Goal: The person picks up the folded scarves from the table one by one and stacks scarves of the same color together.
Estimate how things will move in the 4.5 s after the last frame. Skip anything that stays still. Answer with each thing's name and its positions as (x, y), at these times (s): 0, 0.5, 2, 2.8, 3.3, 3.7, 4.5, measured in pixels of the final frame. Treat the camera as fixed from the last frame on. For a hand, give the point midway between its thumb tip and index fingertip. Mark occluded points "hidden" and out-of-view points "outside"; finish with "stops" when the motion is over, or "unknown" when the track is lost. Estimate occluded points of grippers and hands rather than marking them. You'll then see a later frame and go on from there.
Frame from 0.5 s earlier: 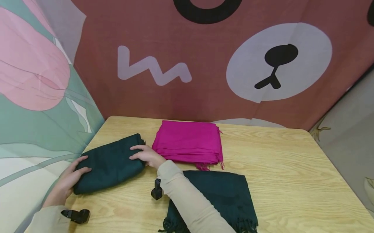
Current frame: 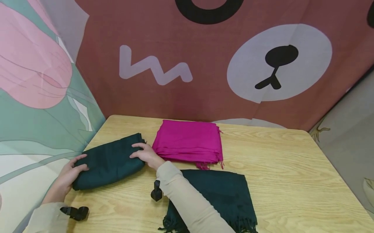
folded dark green scarf: (109, 162) (108, 160) (106, 155) (107, 154) (111, 152) (116, 150) (124, 145)
left hand: (90, 160) (88, 157) (82, 154) (84, 152) (89, 149) (93, 146) (101, 140)
right hand: (131, 151) (131, 149) (129, 142) (133, 139) (137, 137) (141, 134) (150, 130)

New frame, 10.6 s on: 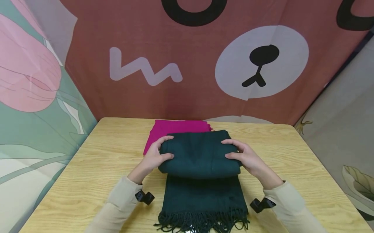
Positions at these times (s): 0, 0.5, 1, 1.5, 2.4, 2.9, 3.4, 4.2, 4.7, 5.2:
folded dark green scarf: (200, 155) (201, 162) (202, 168) (203, 174) (204, 186) stops
dark green fringed scarf: (204, 195) (204, 195) (204, 195) (204, 195) (204, 195) (204, 195) (204, 195) (204, 195) (202, 216) (202, 217)
left hand: (176, 146) (177, 152) (179, 159) (180, 165) (179, 176) (178, 181) (179, 184) (175, 177) (178, 178) (180, 176)
right hand: (225, 148) (227, 157) (229, 163) (231, 169) (235, 182) (235, 188) (234, 189) (240, 179) stops

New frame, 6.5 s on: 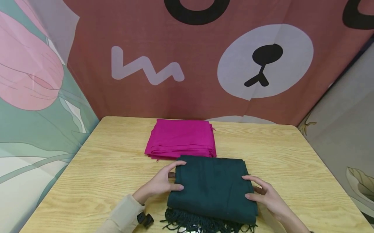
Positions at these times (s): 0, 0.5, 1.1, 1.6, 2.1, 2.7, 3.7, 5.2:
folded dark green scarf: (213, 188) (215, 187) (220, 187) (225, 186) (230, 185) (235, 183) (241, 179) (247, 171)
dark green fringed scarf: (210, 222) (212, 221) (217, 220) (222, 220) (226, 218) (230, 216) (236, 212) (243, 203)
left hand: (187, 175) (189, 175) (194, 174) (198, 173) (203, 172) (209, 170) (215, 167) (223, 161)
right hand: (245, 185) (247, 185) (251, 183) (255, 182) (260, 181) (264, 179) (269, 174) (274, 165)

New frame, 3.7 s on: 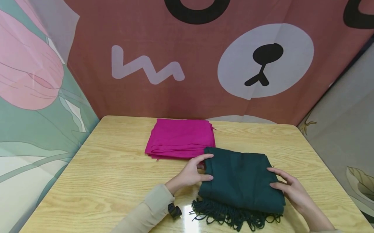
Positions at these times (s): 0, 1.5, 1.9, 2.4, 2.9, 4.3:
folded dark green scarf: (241, 179) (247, 170) (248, 168) (249, 165) (250, 161) (250, 152)
dark green fringed scarf: (237, 212) (243, 202) (244, 199) (246, 195) (248, 191) (249, 178)
left hand: (215, 166) (224, 160) (225, 158) (227, 155) (228, 151) (230, 145)
right hand: (269, 173) (274, 165) (274, 161) (275, 157) (276, 154) (278, 147)

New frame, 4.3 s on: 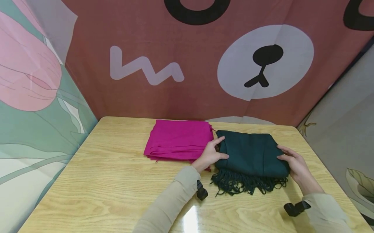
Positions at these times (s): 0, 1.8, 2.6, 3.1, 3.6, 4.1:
folded dark green scarf: (250, 153) (249, 145) (248, 141) stops
dark green fringed scarf: (249, 180) (248, 168) (249, 163) stops
left hand: (230, 146) (229, 139) (227, 137) (226, 140) (225, 145) unknown
right hand: (278, 149) (275, 144) (275, 141) (279, 140) (284, 144) unknown

